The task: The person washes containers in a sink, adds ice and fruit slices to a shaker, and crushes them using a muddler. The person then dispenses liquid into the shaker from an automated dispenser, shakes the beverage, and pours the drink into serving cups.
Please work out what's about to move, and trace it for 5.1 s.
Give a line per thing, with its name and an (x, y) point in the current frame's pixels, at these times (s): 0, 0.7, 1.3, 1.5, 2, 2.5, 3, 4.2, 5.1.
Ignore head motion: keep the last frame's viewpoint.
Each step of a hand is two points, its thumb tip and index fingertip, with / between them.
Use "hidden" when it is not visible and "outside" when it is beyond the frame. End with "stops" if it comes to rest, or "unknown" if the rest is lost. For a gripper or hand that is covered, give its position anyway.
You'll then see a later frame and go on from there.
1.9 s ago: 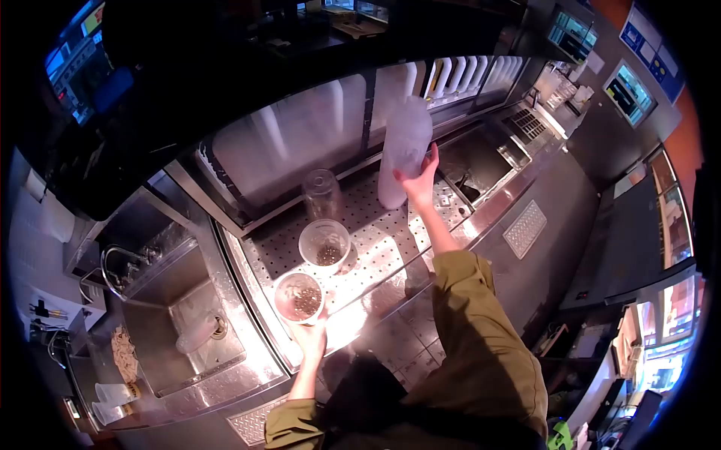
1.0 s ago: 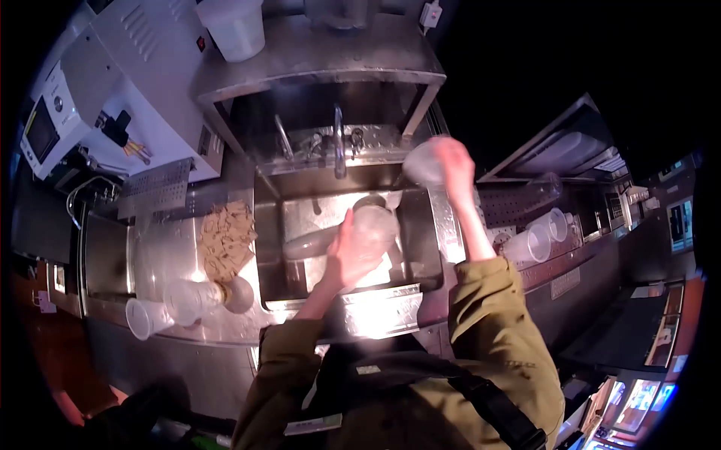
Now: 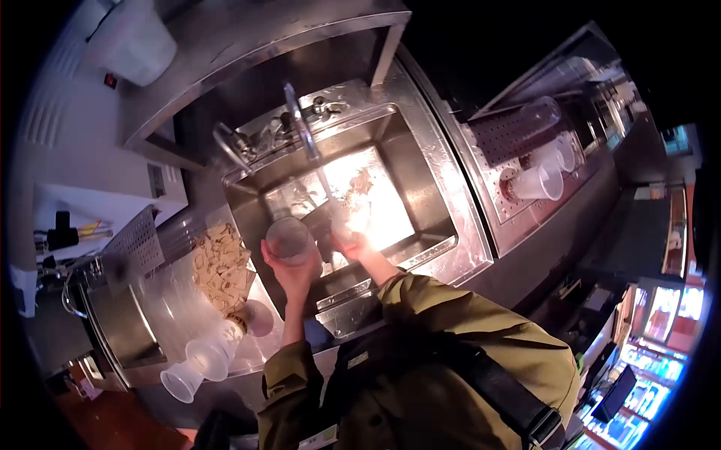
clear plastic shaker body: (291, 243) (341, 219) (361, 220) (360, 220) (317, 234) (345, 224) (333, 227) (556, 218) (564, 198)
clear plastic shaker body: (319, 222) (319, 222) (319, 222) (319, 222) (319, 222) (319, 222) hidden (312, 232) (341, 225)
clear domed shaker lid: (345, 219) (475, 136) (481, 136) stops
small clear shaker cap: hidden hidden hidden (574, 150) (375, 214) (365, 206) (453, 154) (488, 160) (488, 160)
left hand: (312, 252)/(262, 241) (357, 223)/(309, 196) (375, 216)/(341, 202) (371, 216)/(337, 202) (346, 245)/(294, 234) (356, 237)/(340, 214) (334, 228)/(300, 203) (342, 250)/(343, 254) (349, 243)/(340, 241)
right hand: (339, 231)/(336, 221) (476, 138)/(497, 135) (562, 138)/(576, 134) (575, 147)/(578, 148) (383, 206)/(372, 212) (354, 205)/(368, 206) (447, 155)/(463, 146) (566, 213)/(591, 216) (354, 199)/(357, 207)

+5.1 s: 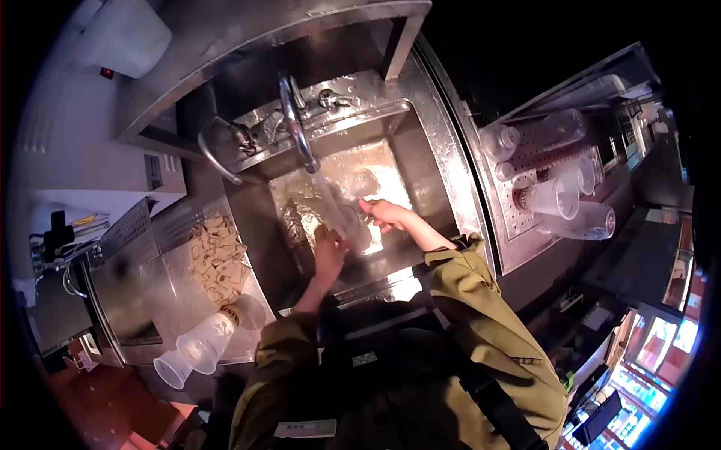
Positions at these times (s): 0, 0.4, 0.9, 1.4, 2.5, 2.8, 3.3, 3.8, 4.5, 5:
clear plastic shaker body: (577, 222) (577, 222) (577, 222) (577, 222) (577, 222) (577, 222) (577, 222) (577, 222) (593, 223) (639, 218)
clear plastic shaker body: (344, 222) (338, 207) (329, 215) (506, 156) (526, 134) stops
left hand: (349, 245)/(339, 241) (346, 225)/(339, 223) (299, 234)/(297, 233) (389, 213)/(380, 206) (342, 246)/(342, 246) (338, 254)/(338, 254) (358, 228)/(359, 226) (457, 251)/(464, 251) (614, 245)/(619, 234) (648, 243)/(653, 245)
right hand: (357, 200)/(361, 206) (355, 152)/(363, 143) (385, 194)/(364, 203) (521, 146)/(549, 133) (377, 209)/(384, 199) (348, 248)/(349, 234) (321, 131)/(341, 104) (479, 267)/(494, 243) (594, 213)/(605, 203) (620, 220)/(626, 202)

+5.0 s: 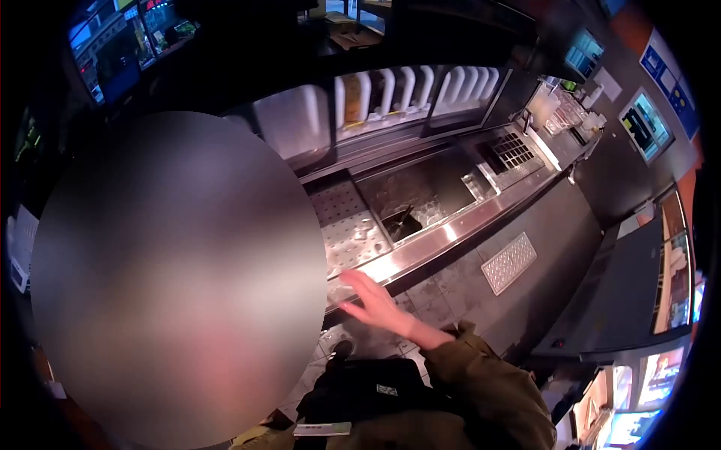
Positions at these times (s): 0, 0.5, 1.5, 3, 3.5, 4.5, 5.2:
clear plastic shaker body: (471, 278) (584, 240) (535, 130) (393, 273) (424, 190) (574, 175) (586, 131)
ice scoop: hidden hidden hidden (395, 230) (430, 165) hidden hidden
left hand: (237, 336)/(191, 331) (571, 244)/(566, 254) (551, 118)/(527, 105) (420, 270)/(371, 284) (439, 201)/(414, 165) (591, 174)/(565, 146) (597, 124)/(578, 116)
right hand: (343, 304)/(347, 274) (595, 240)/(613, 231) (583, 78)/(587, 72) (397, 197)/(398, 201) (436, 149)/(436, 146) (562, 169)/(556, 167) (579, 125)/(579, 126)

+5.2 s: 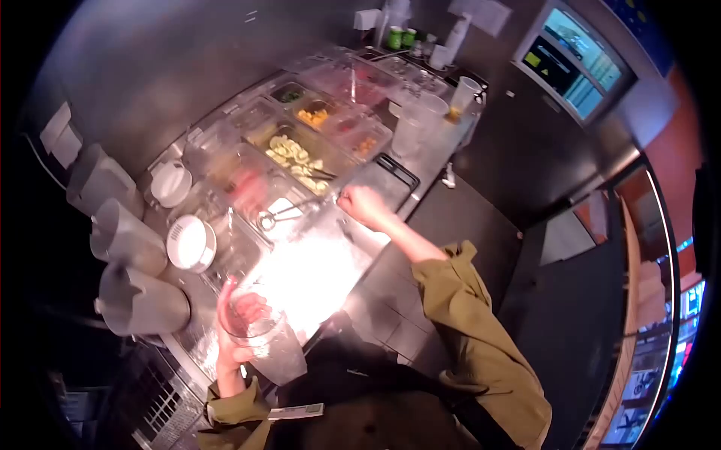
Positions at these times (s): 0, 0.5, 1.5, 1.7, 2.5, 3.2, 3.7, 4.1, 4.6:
clear plastic shaker body: (263, 335) (249, 226) (251, 202) (270, 212) (278, 188) (301, 189) (311, 194) (213, 385) (169, 431)
small metal tongs: (319, 114) (318, 109) (270, 128) (298, 116) (288, 143) (333, 109) hidden hidden hidden
lemon slice: hidden hidden hidden hidden (283, 163) (299, 121) (312, 206) (227, 339) (178, 440)
left hand: (253, 356)/(232, 279) (237, 220)/(222, 216) (238, 192)/(237, 181) (251, 178)/(251, 183) (279, 197)/(256, 172) (300, 182)/(266, 162) (329, 211)/(271, 175) (235, 392)/(185, 421) (188, 436)/(155, 431)
right hand: (341, 202)/(346, 198) (329, 112)/(327, 109) (287, 140)/(289, 141) (310, 132)/(313, 135) (302, 153)/(302, 151) (341, 134)/(337, 137) (343, 151)/(347, 154) (235, 277)/(231, 273) (173, 405)/(155, 405)

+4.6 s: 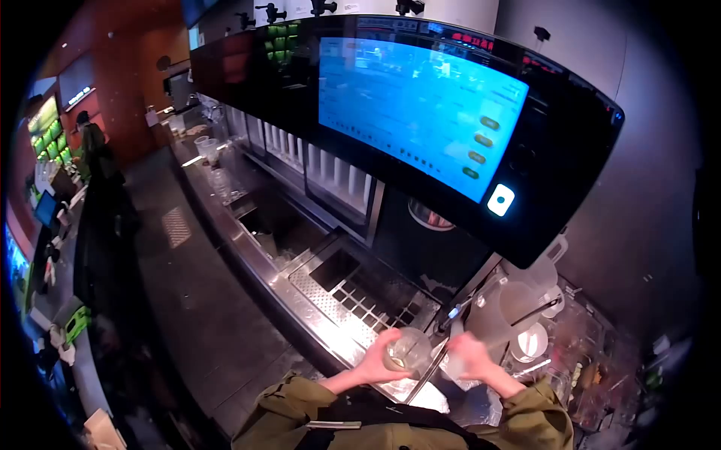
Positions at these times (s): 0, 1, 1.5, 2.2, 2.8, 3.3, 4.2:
clear plastic shaker body: (408, 353) (427, 370) (430, 373) (431, 373) (437, 371) stops
translucent plastic muddler: (456, 362) (480, 361) (466, 354) (465, 362) (505, 372) (496, 372) (508, 371)
left hand: (408, 374)/(400, 333) (451, 387)/(459, 342) (443, 380)/(459, 350) (437, 381)/(457, 358) (440, 384)/(457, 360) stops
right hand: (449, 365)/(449, 349) (485, 355)/(509, 338) (553, 408)/(560, 366) (511, 383)/(513, 362) (484, 369)/(491, 351) (480, 375)/(497, 371) (474, 367)/(487, 353)

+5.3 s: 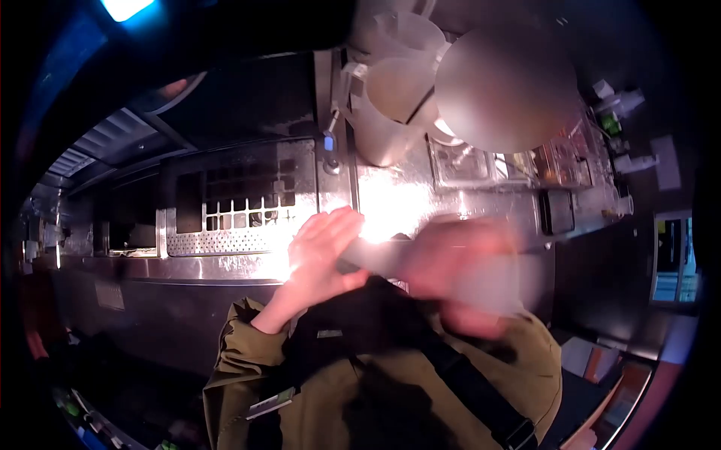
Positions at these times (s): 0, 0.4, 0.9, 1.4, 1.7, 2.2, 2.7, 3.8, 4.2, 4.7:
clear plastic shaker body: (349, 256) (347, 254) (342, 257) (340, 264) (337, 263) (339, 261) (357, 247) (218, 200) (177, 145) (188, 140)
translucent plastic muddler: (445, 270) (429, 248) (408, 244) (423, 247) (399, 267) (436, 260) (447, 254) (350, 204) (165, 253) hidden
left hand: (362, 262)/(362, 223) (364, 266)/(361, 225) (368, 272)/(362, 230) (360, 272)/(357, 232) (360, 267)/(353, 228) (363, 267)/(364, 230) (381, 273)/(365, 224) (229, 201)/(171, 164) (181, 116)/(157, 58) (204, 121)/(176, 66)
right hand: (405, 301)/(415, 269) (392, 264)/(400, 229) (472, 265)/(445, 223) (408, 267)/(398, 224) (429, 286)/(415, 228) (388, 272)/(388, 244) (445, 296)/(436, 270) (355, 208)/(346, 202) (186, 214)/(129, 198) unknown

